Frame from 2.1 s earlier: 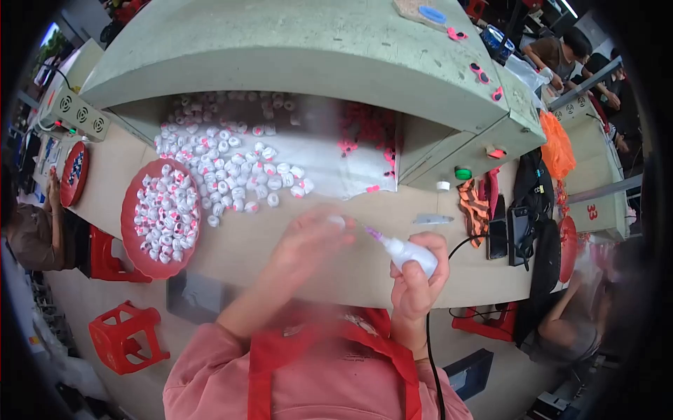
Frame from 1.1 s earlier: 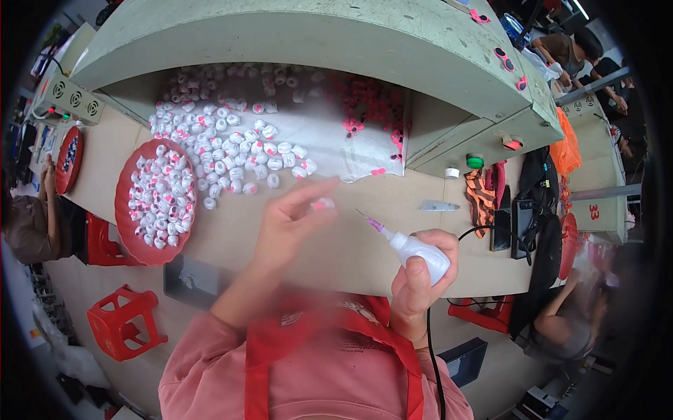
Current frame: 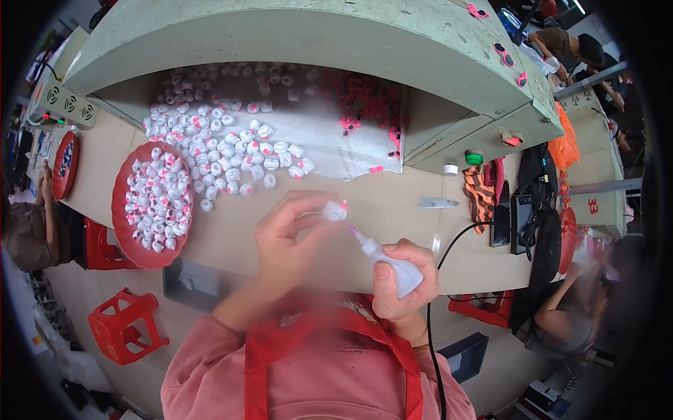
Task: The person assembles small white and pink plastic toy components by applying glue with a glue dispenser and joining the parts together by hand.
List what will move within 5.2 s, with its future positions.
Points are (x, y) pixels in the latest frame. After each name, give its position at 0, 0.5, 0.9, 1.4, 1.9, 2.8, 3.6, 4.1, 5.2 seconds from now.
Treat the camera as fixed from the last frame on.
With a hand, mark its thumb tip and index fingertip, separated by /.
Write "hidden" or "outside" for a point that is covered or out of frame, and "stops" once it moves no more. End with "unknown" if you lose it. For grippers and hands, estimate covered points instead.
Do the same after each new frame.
white glue bottle with needle tip: (395, 271) (398, 270) (400, 269) (391, 222) (398, 206) (384, 228) (305, 222) (344, 216) (375, 217)
white toy cat head with pink bow: (334, 211) (333, 210) (332, 210) (315, 200) (329, 203) (341, 214) hidden hidden hidden
tiny pink toy sunglasses: (375, 169) (375, 169) (375, 169) (375, 169) (365, 194) hidden hidden hidden hidden
left hand: (332, 224)/(327, 197) (331, 225)/(325, 197) (331, 227)/(326, 195) (313, 211)/(310, 187) (327, 216)/(324, 191) (333, 222)/(336, 200) (171, 193)/(164, 181) (291, 172)/(298, 159) (246, 196)/(245, 180)
right hand: (374, 261)/(391, 245) (378, 259)/(393, 246) (379, 259)/(393, 246) (387, 228)/(388, 222) (370, 200)/(372, 195) (351, 223)/(354, 213) (279, 223)/(280, 217) (331, 214)/(336, 210) (351, 209)/(350, 208)

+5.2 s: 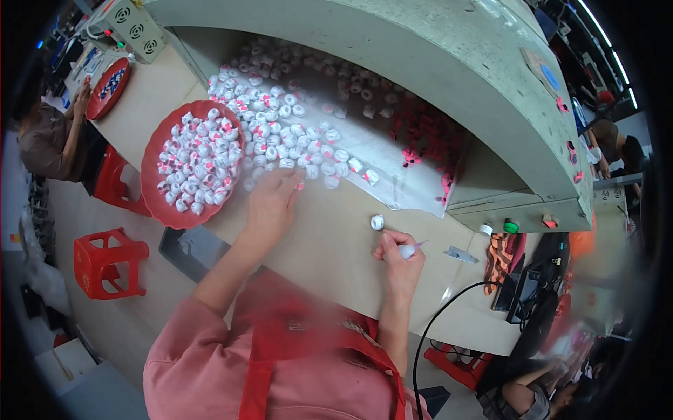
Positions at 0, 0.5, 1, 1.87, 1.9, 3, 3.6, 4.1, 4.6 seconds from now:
white glue bottle with needle tip: (407, 251) (416, 260) (424, 259) (415, 307) (415, 306) (463, 286) (443, 298) (463, 296) (431, 310)
white toy cat head with pink bow: (377, 222) (377, 222) (386, 220) (365, 237) (365, 237) (354, 230) (376, 245) (395, 258) (378, 241)
orange and black striped cloth: (498, 261) (498, 261) (498, 261) (498, 261) (498, 261) (498, 261) (406, 258) (477, 264) (473, 272)
left hand: (294, 190)/(300, 174) (372, 184)/(382, 173) (381, 230)/(391, 213) (360, 250)/(368, 224) (360, 250)/(368, 225) (357, 244)/(366, 213) (410, 266)/(417, 247) (391, 270)/(402, 246) (373, 253)/(383, 228)
right hand: (388, 236)/(387, 235) (394, 245)/(396, 241) (411, 265)/(432, 245) (398, 295)/(421, 285) (399, 295)/(421, 285) (456, 280)/(463, 279) (427, 280)/(433, 274) (451, 287)/(473, 279) (417, 301)/(438, 290)

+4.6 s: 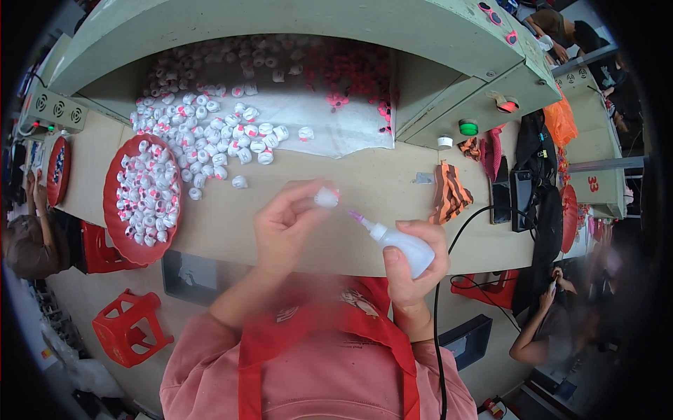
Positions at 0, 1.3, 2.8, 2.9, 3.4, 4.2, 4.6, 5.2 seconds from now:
white glue bottle with needle tip: (405, 250) (388, 255) (369, 167) (401, 175) (387, 161) (364, 206) (370, 199) (375, 203)
white toy cat head with pink bow: (327, 197) (324, 197) (294, 196) (300, 198) (320, 198) (315, 195) (325, 196) (327, 193)
left hand: (322, 211)/(322, 181) (323, 212)/(320, 181) (289, 207)/(287, 179) (295, 210)/(294, 180) (315, 212)/(313, 180) (310, 210)/(311, 185) (317, 207)/(320, 186) (320, 202)/(324, 180)
right hand: (384, 245)/(403, 225) (369, 247)/(381, 231) (375, 168)/(378, 158) (387, 169)/(392, 162) (382, 163)/(387, 150) (328, 206)/(334, 197) (333, 204)/(336, 194) (336, 201)/(342, 190)

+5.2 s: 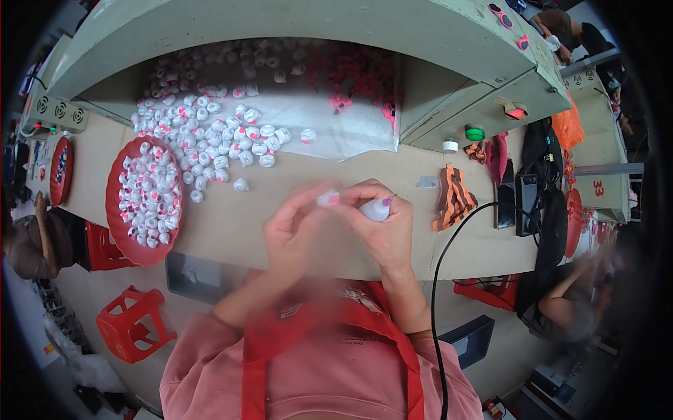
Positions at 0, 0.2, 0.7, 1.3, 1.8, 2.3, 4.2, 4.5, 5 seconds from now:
white glue bottle with needle tip: (376, 209) (373, 212) (326, 211) (311, 211) (346, 205) (383, 206) (377, 256) (358, 190) (332, 108)
white toy cat head with pink bow: (328, 198) (325, 197) (282, 204) (158, 170) hidden hidden hidden hidden hidden
white toy cat head with pink bow: (241, 185) (241, 185) (241, 185) (241, 185) (244, 183) (276, 195) (300, 199) (280, 185) (273, 188)
left hand: (320, 208)/(325, 186) (317, 202)/(323, 184) (276, 211)/(279, 193) (176, 177)/(172, 162) (248, 191)/(251, 182) (276, 207)/(283, 174) (297, 213)/(297, 183) (286, 201)/(279, 172) (270, 200)/(266, 176)
right hand: (337, 207)/(343, 195) (336, 209)/(339, 196) (294, 211)/(296, 205) (279, 209)/(279, 204) (326, 207)/(331, 186) (370, 213)/(383, 191) (354, 247)/(366, 232) (345, 191)/(351, 179) (333, 111)/(337, 101)

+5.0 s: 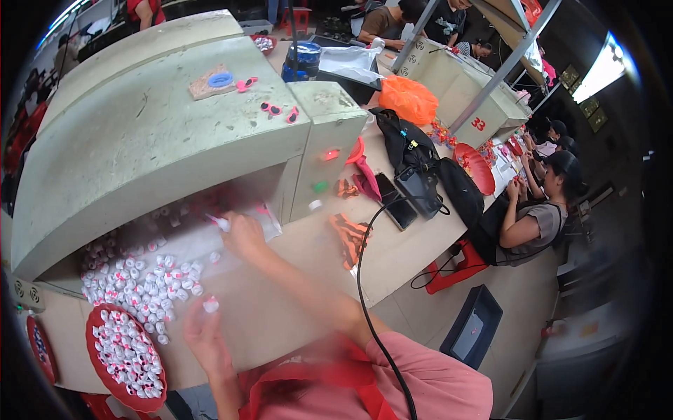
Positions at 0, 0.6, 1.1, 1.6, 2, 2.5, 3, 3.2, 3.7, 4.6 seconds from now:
white glue bottle with needle tip: (223, 224) (264, 230) (257, 270) (259, 279) (246, 297) (241, 295) (256, 280) (272, 301) (280, 310) (284, 305)
white toy cat head with pink bow: (210, 304) (224, 287) (222, 289) (224, 290) (212, 308) (129, 333) hidden hidden hidden hidden
white toy cat head with pink bow: hidden hidden hidden hidden hidden hidden (208, 288) (223, 293) stops
left hand: (214, 314)/(202, 298) (231, 297)/(217, 280) (230, 298)/(218, 282) (225, 297)/(219, 283) (216, 314)/(208, 301) (151, 327)/(141, 317) (212, 294)/(207, 287) (225, 303)/(213, 286) (228, 307)/(214, 293) (229, 307)/(215, 290)
right hand: (225, 226)/(223, 216) (247, 243)/(248, 239) (236, 289)/(238, 282) (236, 293)/(236, 284) (225, 311)/(225, 303) (225, 310)/(222, 299) (252, 291)/(250, 271) (261, 305)/(261, 285) (265, 312)/(264, 296) (268, 306)/(268, 294)

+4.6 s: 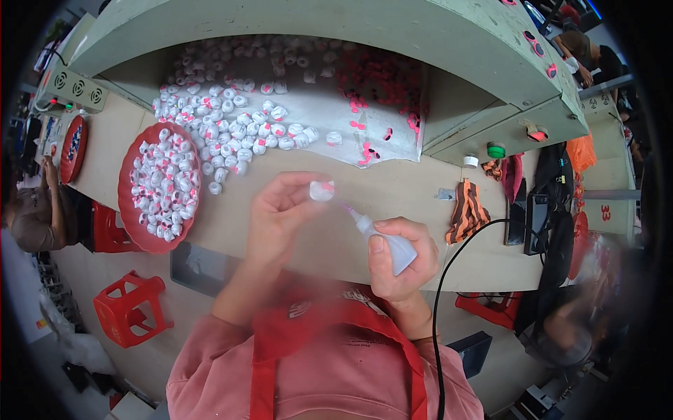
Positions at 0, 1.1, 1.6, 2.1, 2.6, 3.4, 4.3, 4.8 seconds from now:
white glue bottle with needle tip: (391, 249) (391, 171) (403, 176) (386, 172) (358, 207) (366, 200) (370, 203) (372, 202)
white toy cat head with pink bow: (322, 190) (326, 186) (305, 188) (304, 191) (317, 195) (324, 199) (331, 199) (333, 198)
left hand: (320, 205)/(317, 177) (325, 198)/(322, 172) (307, 201)/(301, 175) (305, 203)/(299, 178) (316, 203)/(315, 179) (318, 208)/(320, 186) (325, 205)/(330, 187) (325, 203)/(334, 188)
right hand: (372, 237)/(384, 224) (375, 171)/(376, 166) (379, 174)/(390, 174) (366, 174)/(379, 165) (333, 208)/(338, 200) (334, 206)/(339, 197) (341, 207)/(346, 199) (344, 203)/(348, 199)

